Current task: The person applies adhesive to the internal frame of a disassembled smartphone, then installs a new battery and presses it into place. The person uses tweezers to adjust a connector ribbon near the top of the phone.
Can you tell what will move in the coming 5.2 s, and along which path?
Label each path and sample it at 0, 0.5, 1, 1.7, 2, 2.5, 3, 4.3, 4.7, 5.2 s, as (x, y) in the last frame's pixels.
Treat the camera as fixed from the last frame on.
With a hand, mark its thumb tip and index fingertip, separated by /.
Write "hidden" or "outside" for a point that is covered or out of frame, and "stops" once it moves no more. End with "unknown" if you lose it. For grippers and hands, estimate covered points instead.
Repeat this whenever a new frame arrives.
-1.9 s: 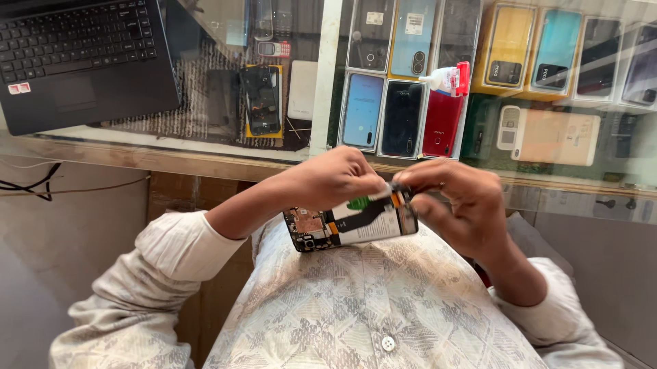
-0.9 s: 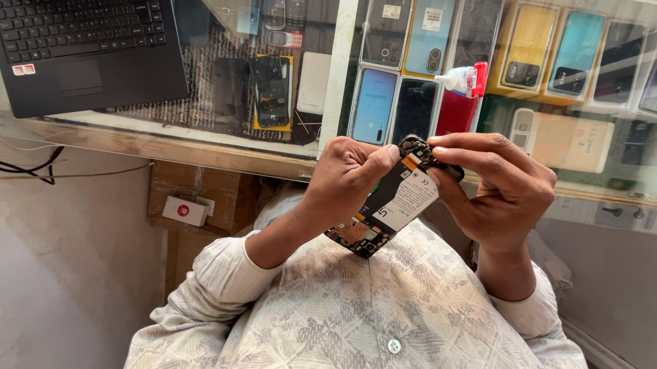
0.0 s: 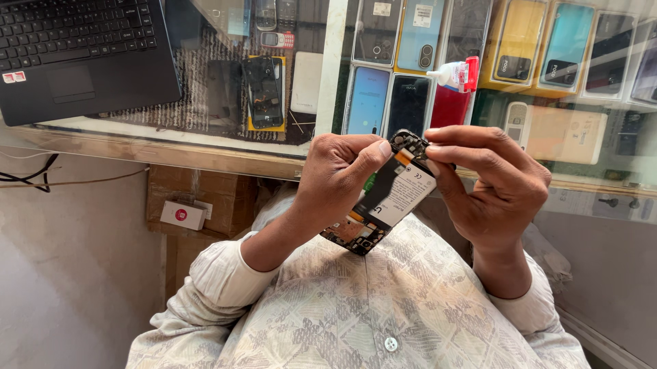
opened smartphone with exposed battery: (384, 195) (381, 193) (383, 195) (384, 196) (384, 197) (378, 189) (360, 194) (309, 221) (346, 328) outside
left hand: (385, 144)/(390, 173) (385, 144)/(393, 167) (389, 147)/(392, 169) (388, 147)/(392, 170) (392, 148)/(393, 171) (363, 137)/(360, 172) (334, 140)/(340, 171) (322, 169)/(338, 182) (376, 286)/(386, 298) outside
right hand: (427, 154)/(435, 146) (422, 154)/(433, 144) (422, 150)/(433, 141) (424, 152)/(433, 144) (423, 153)/(434, 146) (467, 155)/(469, 148) outside (361, 203)/(386, 180) (402, 335)/(431, 316) outside

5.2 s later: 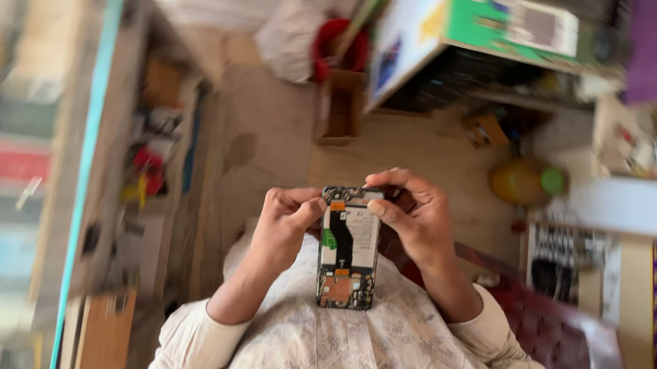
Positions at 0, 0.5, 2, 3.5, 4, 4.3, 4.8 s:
opened smartphone with exposed battery: (349, 247) (481, 180) (612, 181) (529, 174) (546, 158) (555, 153) (555, 154)
metal tweezers: hidden hidden outside (616, 142) (642, 119) outside (656, 103)
left hand: (321, 200)/(340, 209) (483, 132)/(483, 149) (593, 138)/(598, 148) (500, 143)/(509, 140) (519, 131)/(526, 125) (531, 127)/(535, 126) (532, 125)/(536, 126)
right hand: (373, 205)/(373, 185) (546, 197)/(544, 188) (650, 181)/(656, 175) (551, 136)/(574, 126) (575, 119)/(595, 103) (584, 109)/(623, 83) (579, 111)/(622, 90)

